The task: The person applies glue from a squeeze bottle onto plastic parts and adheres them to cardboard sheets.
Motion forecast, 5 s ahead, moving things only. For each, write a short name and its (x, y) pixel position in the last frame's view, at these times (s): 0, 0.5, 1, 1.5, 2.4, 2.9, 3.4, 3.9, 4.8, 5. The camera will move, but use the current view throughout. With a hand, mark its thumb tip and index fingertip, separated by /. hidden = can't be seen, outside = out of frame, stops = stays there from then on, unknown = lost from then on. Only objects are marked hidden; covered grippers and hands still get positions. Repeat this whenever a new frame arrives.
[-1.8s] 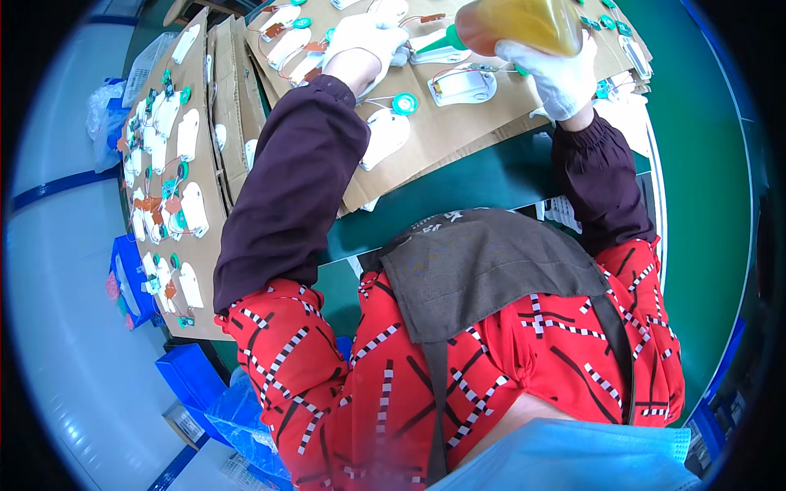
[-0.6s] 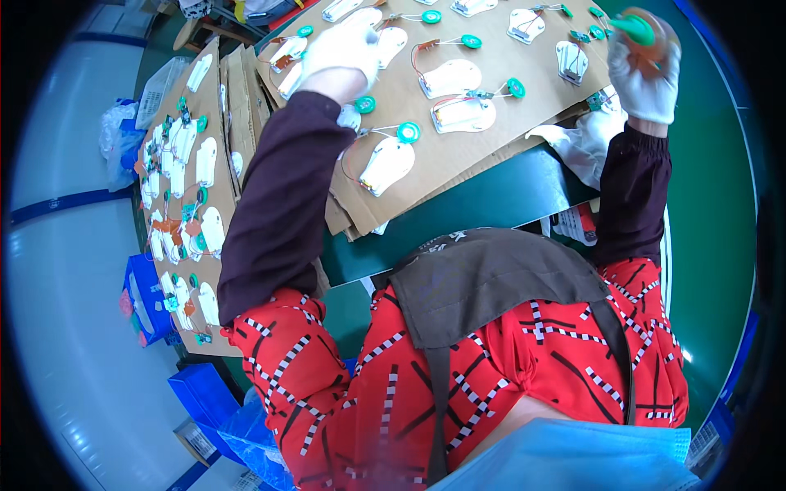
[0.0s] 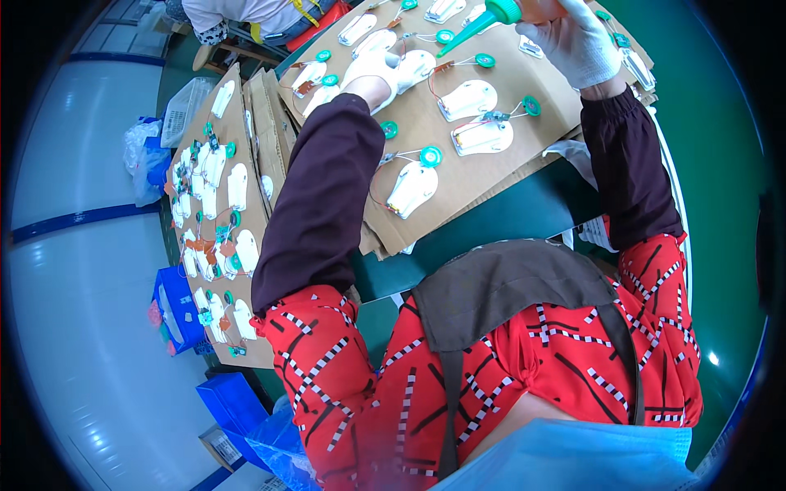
glue squeeze bottle with green nozzle: (531, 9) (522, 19) (506, 21) (499, 22) (446, 38) (426, 40) (427, 49) (442, 51) (424, 49) (431, 52)
white plastic part with wired circuit board and speaker: (414, 69) (416, 78) (421, 74) (415, 79) (404, 71) (422, 74) (423, 78) stops
left hand: (421, 65)/(392, 45) (402, 81)/(390, 54) (416, 57)/(398, 40) (394, 52)/(388, 52) (383, 55)/(387, 59) (390, 81)/(374, 75) (386, 80)/(385, 75) (394, 75)/(391, 75) stops
right hand: outside outside (532, 0)/outside outside (456, 18)/outside (433, 28)/outside (426, 61)/(414, 6) (439, 64)/(425, 25) (432, 29)/outside (432, 39)/outside

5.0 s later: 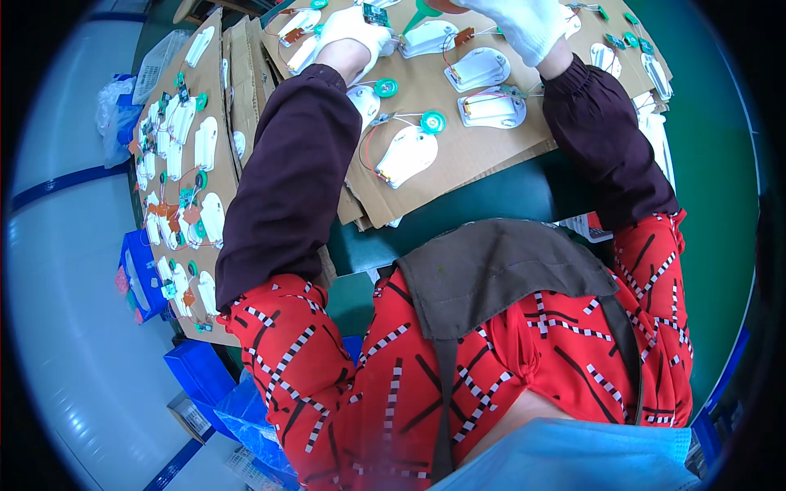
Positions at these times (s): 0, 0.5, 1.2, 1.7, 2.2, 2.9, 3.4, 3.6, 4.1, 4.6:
glue squeeze bottle with green nozzle: (442, 6) (506, 5) outside outside outside outside outside outside outside outside
white plastic part with wired circuit board and speaker: outside outside outside (373, 0) outside (387, 4) (390, 2) (389, 3) (392, 5) (399, 9)
left hand: (387, 32)/(380, 31) (377, 38)/(364, 24) outside (346, 2)/(344, 4) (361, 8)/outside outside/(354, 2) outside/(356, 2) outside/(354, 2) outside/(358, 3) outside/(361, 3)

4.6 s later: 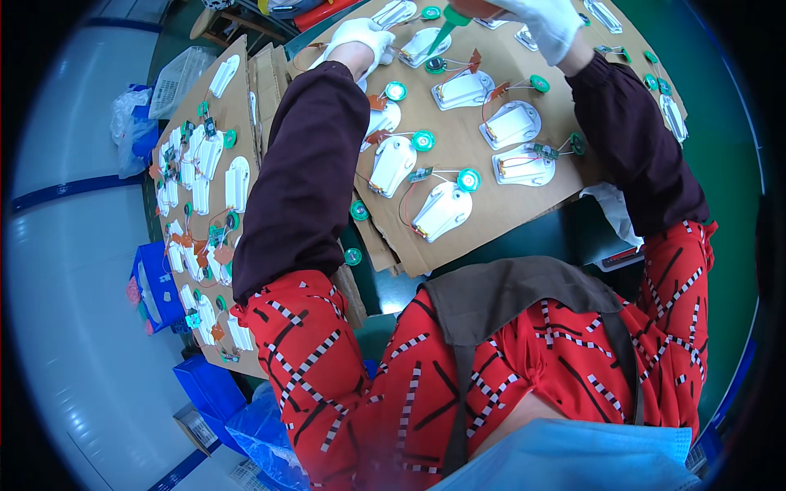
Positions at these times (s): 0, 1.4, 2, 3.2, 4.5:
glue squeeze bottle with green nozzle: (473, 7) (452, 7) (525, 10) outside outside
white plastic part with wired circuit board and speaker: (424, 47) (428, 47) (427, 49) (442, 46) (442, 46)
white plastic part with wired circuit board and speaker: (393, 15) (393, 15) (393, 15) outside (403, 7)
left hand: (390, 37)/(387, 40) (399, 41)/(397, 46) (398, 44)/(396, 47) (397, 5)/(386, 6) (361, 17)/(360, 15)

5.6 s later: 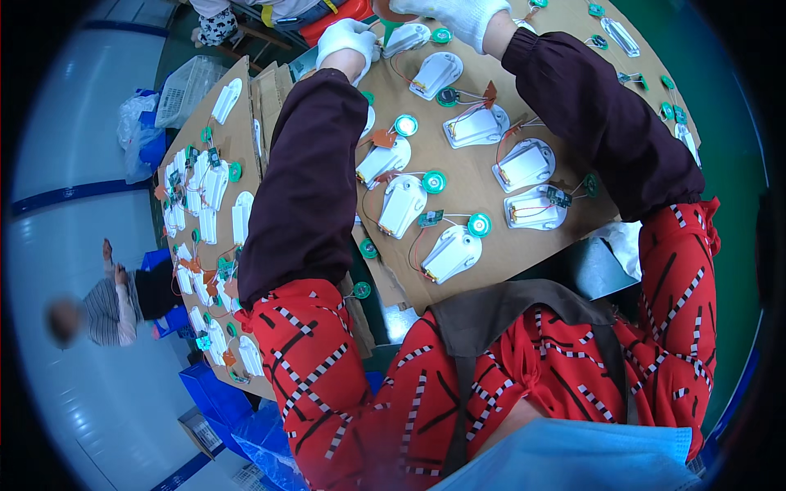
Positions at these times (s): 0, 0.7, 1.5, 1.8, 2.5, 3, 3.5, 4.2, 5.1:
glue squeeze bottle with green nozzle: (392, 9) (397, 10) outside hidden (716, 183) (704, 182) (672, 154) (654, 164) (644, 155)
white plastic part with wired circuit board and speaker: (407, 38) (407, 39) (408, 43) (336, 35) stops
white plastic part with wired circuit board and speaker: hidden hidden hidden (702, 188) (702, 188) (700, 192) (661, 181) (628, 188) (605, 157)
left hand: (371, 34)/(369, 32) (370, 35)/(367, 33) (365, 38)/(363, 26) (415, 27)/(385, 4) (634, 113)/(610, 94) (581, 111)/(564, 101) (548, 94)/(542, 89) (529, 91)/(519, 88) (522, 80)/(513, 81)
right hand: (391, 6)/outside outside outside unknown

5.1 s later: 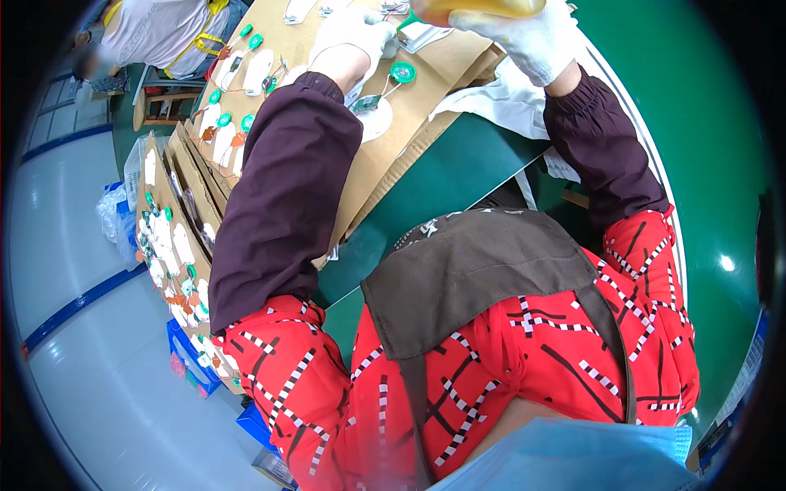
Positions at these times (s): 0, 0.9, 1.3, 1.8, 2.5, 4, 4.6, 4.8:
glue squeeze bottle with green nozzle: (469, 7) (500, 99) (679, 75) (644, 27) outside outside stops
white plastic part with wired circuit board and speaker: (425, 34) (425, 37) (455, 41) stops
left hand: (384, 27)/(384, 32) (390, 31)/(391, 45) (385, 34)/(384, 24) (345, 5)/(335, 0) (370, 2)/(351, 1) (336, 14)/(330, 12) (344, 18)/(336, 15) (344, 19)/(334, 15)
right hand: (450, 11)/outside (533, 102)/(500, 57) (706, 121)/(673, 51) (676, 61)/(636, 10) outside outside outside outside

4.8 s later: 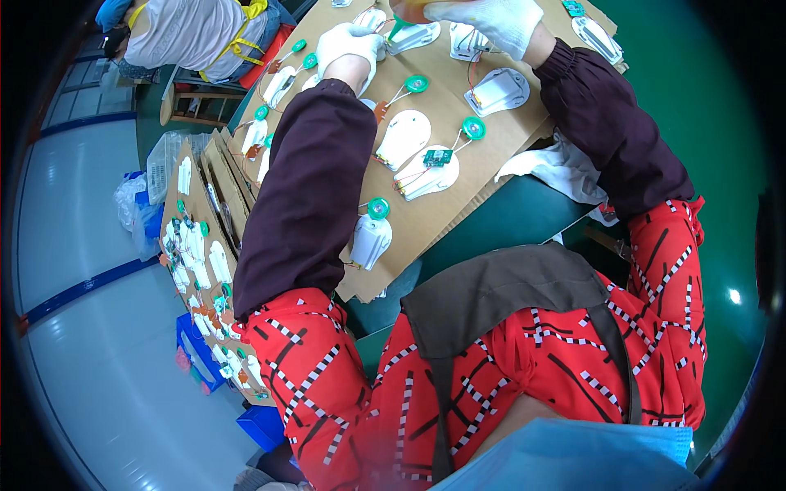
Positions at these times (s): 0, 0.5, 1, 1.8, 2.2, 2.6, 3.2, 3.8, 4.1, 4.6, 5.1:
glue squeeze bottle with green nozzle: (414, 9) outside outside outside outside (364, 4) (375, 9) (372, 11) (382, 10) (641, 26) (648, 64)
white plastic part with wired circuit board and speaker: (368, 21) (368, 21) (372, 26) (376, 34) (374, 35) (375, 40) (383, 37) (382, 40) (378, 43) (384, 38) (384, 38)
left hand: (381, 45)/(370, 41) (383, 41)/(378, 36) (384, 12)/(350, 20) (348, 40)/(345, 38) (345, 36)/(347, 37) (350, 37)/(348, 38) (351, 38)/(349, 37) (352, 37)/(356, 40) (353, 39)/(354, 41) (379, 22)/(371, 20) (473, 53)/(456, 49)
right hand: (424, 16)/outside outside outside outside (353, 16)/outside (357, 29)/outside (374, 14)/outside (371, 29)/outside (377, 25)/outside (661, 43)/(640, 14) (663, 78)/(648, 50)

